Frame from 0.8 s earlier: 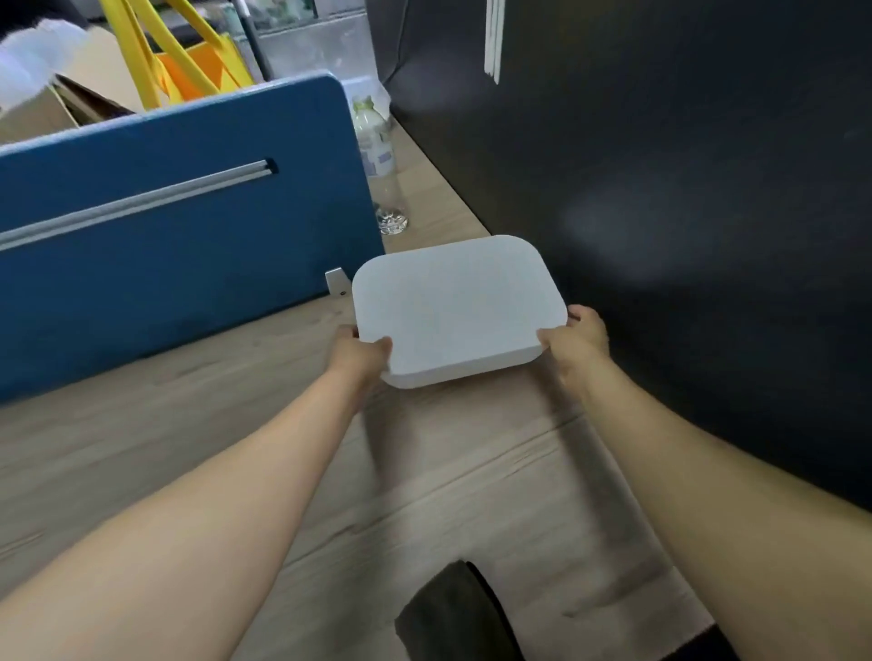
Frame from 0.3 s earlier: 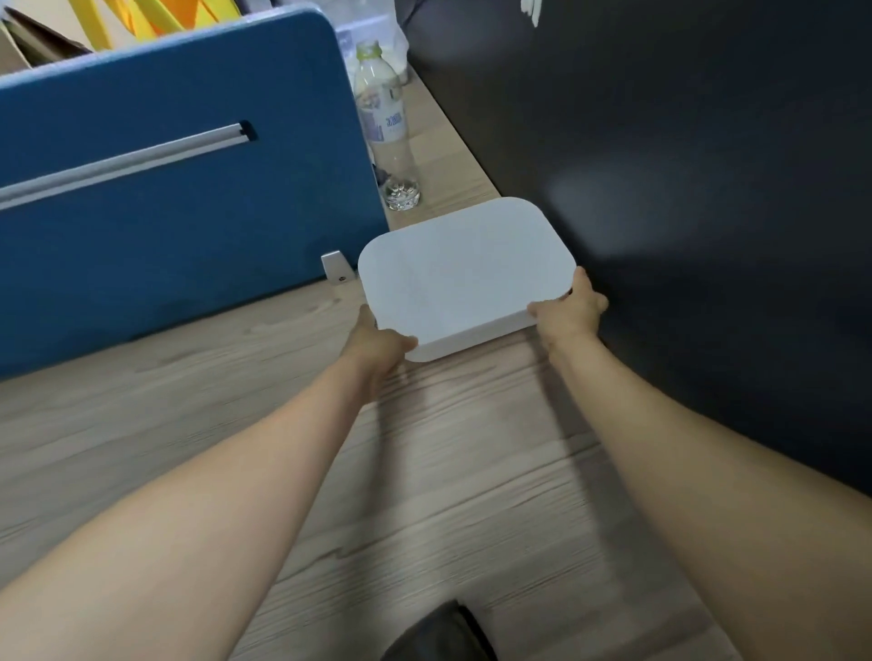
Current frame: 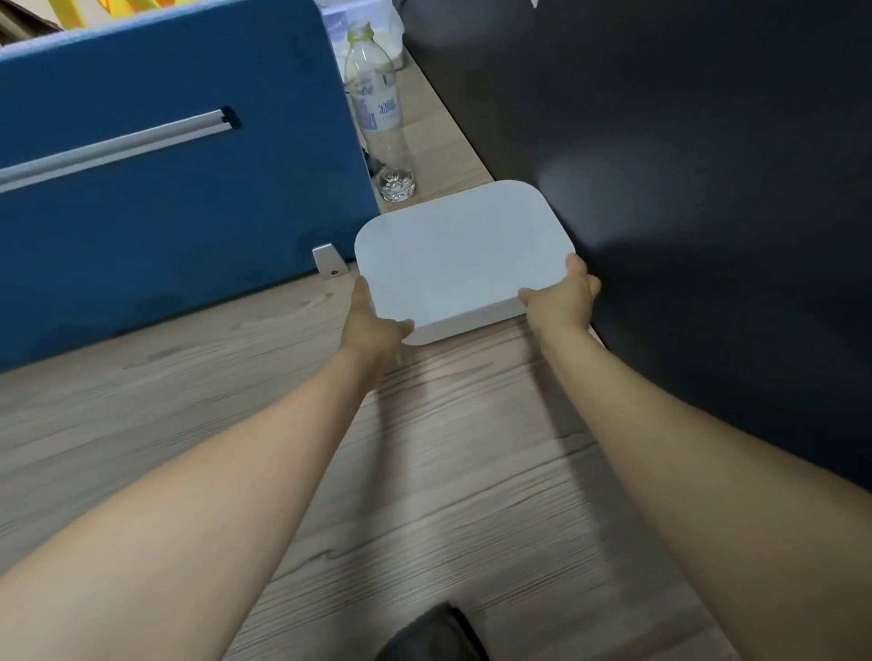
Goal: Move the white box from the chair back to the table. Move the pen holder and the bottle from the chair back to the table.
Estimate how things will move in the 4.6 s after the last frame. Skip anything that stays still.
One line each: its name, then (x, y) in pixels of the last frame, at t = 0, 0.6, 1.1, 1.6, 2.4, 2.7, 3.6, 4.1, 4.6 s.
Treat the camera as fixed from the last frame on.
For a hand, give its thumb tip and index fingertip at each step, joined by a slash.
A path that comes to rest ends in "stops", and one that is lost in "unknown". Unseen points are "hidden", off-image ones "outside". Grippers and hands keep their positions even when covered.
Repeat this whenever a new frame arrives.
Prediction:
black mesh pen holder with pens: hidden hidden hidden outside outside outside outside outside (478, 457)
small white bottle: hidden hidden outside outside outside outside outside outside (616, 499)
left hand: (411, 323)/(376, 274) (410, 328)/(386, 289) (522, 568)/(514, 505) outside outside outside outside (588, 652)/outside (448, 471)/(458, 455)
right hand: (527, 291)/(568, 256) (543, 327)/(572, 291) (657, 637)/(695, 595) outside outside outside outside outside (592, 516)/(650, 479)

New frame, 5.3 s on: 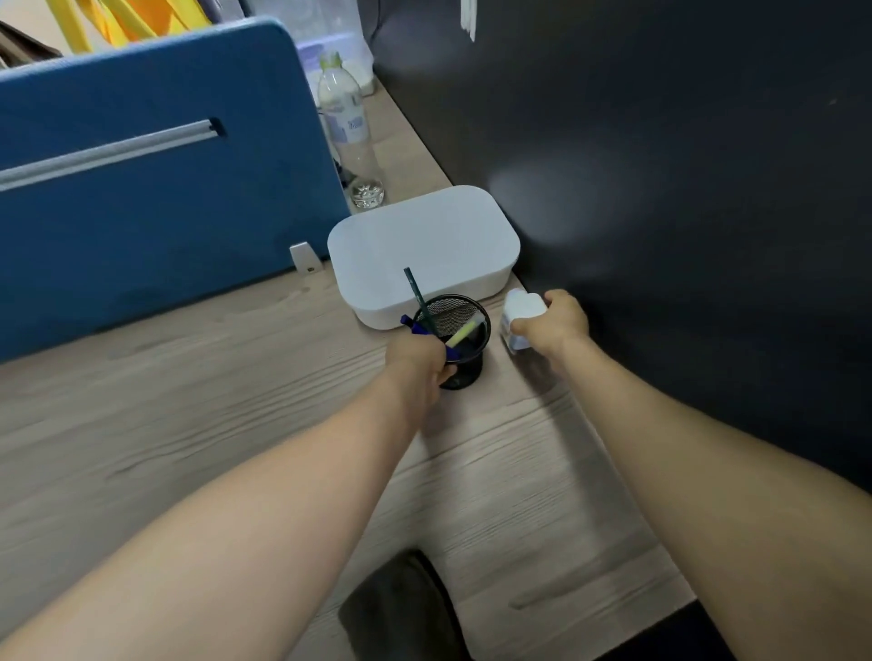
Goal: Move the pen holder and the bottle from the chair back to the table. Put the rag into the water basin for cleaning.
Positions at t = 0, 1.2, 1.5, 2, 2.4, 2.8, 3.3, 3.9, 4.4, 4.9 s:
dark gray rag: (403, 613) (403, 613) (403, 613) (403, 613) (404, 615) outside outside outside outside outside
left hand: (434, 352)/(435, 331) (443, 342)/(448, 332) (450, 335)/(452, 341) (410, 455)/(392, 419) (331, 639)/(328, 584) outside outside outside outside outside
right hand: (514, 324)/(536, 303) (503, 322)/(534, 295) (518, 323)/(543, 293) (475, 435)/(499, 405) (368, 657)/(416, 578) outside outside outside outside outside

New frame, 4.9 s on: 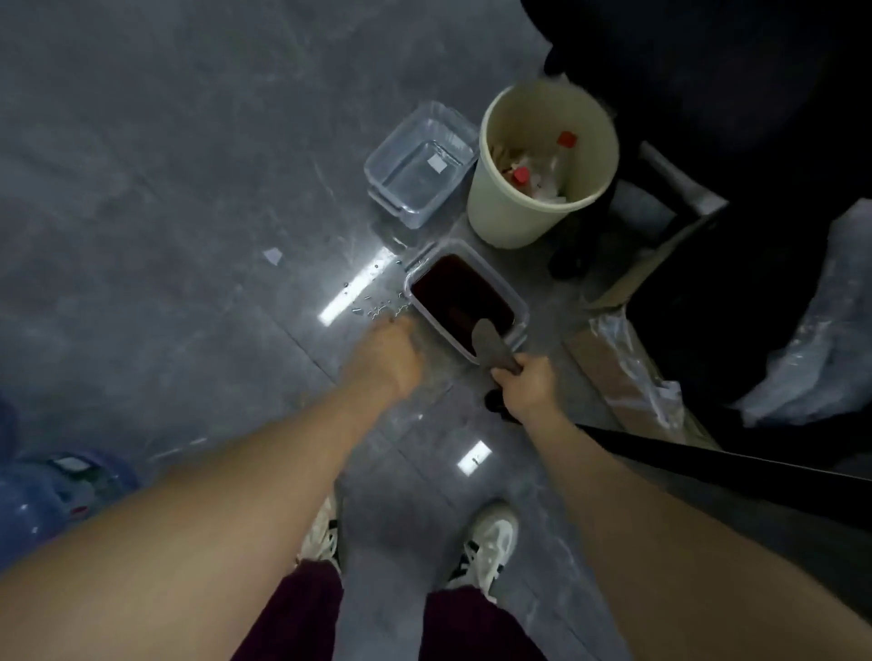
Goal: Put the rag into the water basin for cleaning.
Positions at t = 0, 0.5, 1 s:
dark gray rag: (496, 354) (485, 346) (469, 347)
left hand: (411, 347)/(411, 325) (427, 337)/(431, 325) (425, 334)/(426, 325)
right hand: (497, 371)/(498, 380) (480, 347)/(487, 354) (445, 359)/(473, 334)

